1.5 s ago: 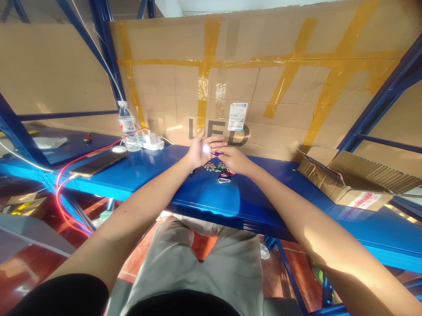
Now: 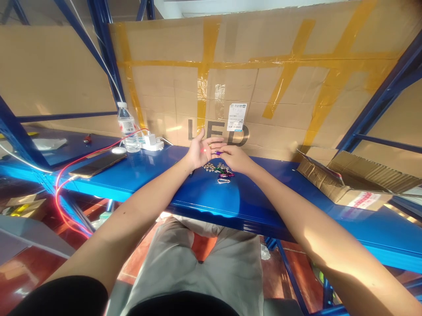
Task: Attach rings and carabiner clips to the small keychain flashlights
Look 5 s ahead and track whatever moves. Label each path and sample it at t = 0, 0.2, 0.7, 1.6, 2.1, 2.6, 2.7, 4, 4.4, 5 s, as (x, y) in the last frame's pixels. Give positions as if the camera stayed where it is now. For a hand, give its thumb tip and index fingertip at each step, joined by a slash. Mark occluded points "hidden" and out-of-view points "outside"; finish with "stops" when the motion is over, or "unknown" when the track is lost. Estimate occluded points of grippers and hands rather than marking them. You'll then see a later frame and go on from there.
left hand: (202, 126)/(224, 138) (216, 131)/(225, 142) (221, 151)/(219, 151) (207, 155)/(208, 155) (203, 155)/(206, 153) (201, 155)/(210, 156) (202, 155)/(212, 156) (210, 159)/(214, 159) (199, 161)/(201, 162) (201, 167)/(203, 165)
right hand: (221, 155)/(215, 159) (222, 154)/(217, 157) (226, 158)/(226, 154) (229, 162)/(226, 166) (229, 164)/(223, 158) (233, 166)/(219, 162) (234, 166)/(219, 162) (230, 166)/(221, 159) (233, 159)/(224, 160) unknown

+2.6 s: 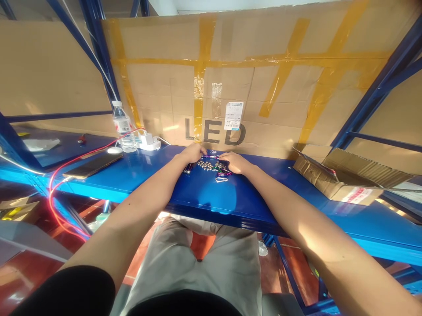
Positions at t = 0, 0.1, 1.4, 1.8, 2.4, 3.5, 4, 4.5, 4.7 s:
purple keychain flashlight: hidden hidden hidden hidden hidden (210, 143) (217, 144) (229, 137) (227, 141)
left hand: (199, 154)/(207, 155) (199, 154)/(210, 155) (208, 158)/(211, 158) (197, 160)/(199, 161) (199, 166)/(201, 164) (211, 150)/(214, 140) (221, 148)/(218, 147) (205, 171)/(208, 169) (207, 171)/(209, 168)

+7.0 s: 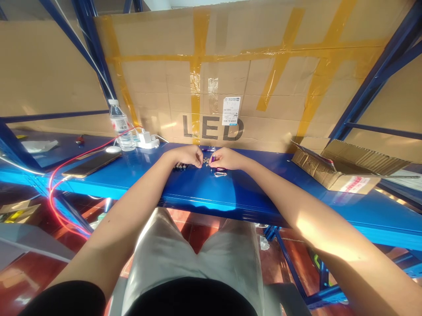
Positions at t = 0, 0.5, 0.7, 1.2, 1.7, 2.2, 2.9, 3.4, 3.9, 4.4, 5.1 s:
purple keychain flashlight: (212, 159) (214, 155) (215, 154) (216, 151) hidden hidden hidden hidden (216, 150) (218, 152) (219, 154)
left hand: (200, 168)/(201, 166) (207, 158)/(209, 154) (212, 153)/(214, 149) (217, 150)/(218, 149) (217, 150)/(219, 150) (218, 149)/(219, 148) (219, 151)/(221, 151) (220, 152)/(221, 153) (208, 147)/(212, 146) (208, 164)/(207, 166) (207, 166)/(205, 167)
right hand: (210, 168)/(210, 167) (213, 164)/(220, 163) (215, 160)/(221, 160) (216, 154)/(221, 156) (216, 154)/(217, 155) (215, 156)/(218, 157) (215, 154)/(216, 153) (216, 153)/(219, 153) (217, 153)/(215, 151) (220, 156)/(215, 155) (219, 158)/(215, 156)

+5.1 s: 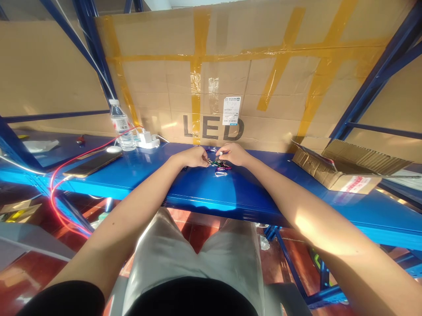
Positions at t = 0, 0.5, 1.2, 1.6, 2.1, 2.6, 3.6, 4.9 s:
left hand: (207, 166)/(205, 167) (205, 168)/(202, 167) (205, 168)/(206, 165) (205, 167)/(206, 167) (212, 157)/(213, 153) (216, 154)/(220, 152) (217, 154)/(219, 154) (212, 166)/(209, 167)

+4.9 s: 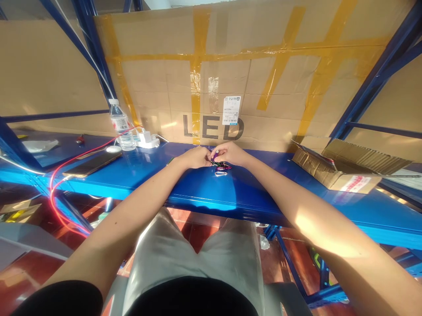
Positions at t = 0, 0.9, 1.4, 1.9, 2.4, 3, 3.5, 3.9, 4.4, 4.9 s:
purple keychain flashlight: (215, 155) (217, 155) (218, 156) (219, 154) (217, 152) (208, 146) (207, 145) (214, 146) stops
left hand: (212, 165)/(210, 166) (209, 166)/(206, 165) (208, 166)/(209, 164) (215, 153)/(217, 151) (216, 152)/(214, 151) (210, 145)/(208, 146) (211, 141)/(209, 142) (216, 150)/(216, 148) (216, 151)/(214, 155) (218, 149)/(215, 151)
right hand: (215, 162)/(211, 159) (219, 162)/(214, 160) (219, 163)/(215, 160) (218, 161)/(221, 160) (216, 160)/(220, 157) (220, 154)/(221, 156) (229, 158)/(228, 160) (222, 143)/(222, 143) (221, 147)/(221, 146) (220, 146)/(221, 148)

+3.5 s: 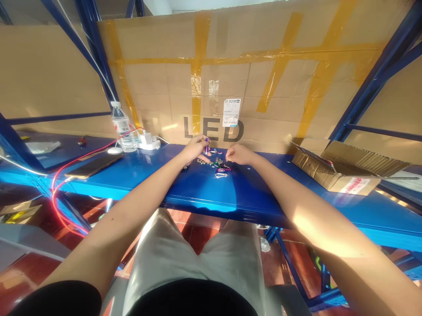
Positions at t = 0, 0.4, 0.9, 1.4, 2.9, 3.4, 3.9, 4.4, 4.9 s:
purple keychain flashlight: (208, 147) (214, 148) (216, 150) (216, 149) (218, 153) (219, 152) (219, 150) (217, 150) (217, 153)
flashlight end cap with ring: hidden (222, 144) (220, 148) (220, 149) (223, 153) stops
left hand: (211, 143)/(210, 143) (216, 151)/(216, 150) (216, 153)/(214, 157) (218, 151)/(215, 153) (218, 153)/(218, 156) (219, 150)/(220, 155) (221, 150)/(221, 152) (217, 148)/(215, 154) (219, 151)/(214, 159)
right hand: (229, 160)/(228, 162) (222, 145)/(223, 144) (221, 149)/(221, 148) (220, 148)/(222, 150) (221, 153)/(226, 151) (221, 153)/(224, 151) (223, 152)/(224, 149) (219, 150)/(223, 154) (225, 154)/(228, 160)

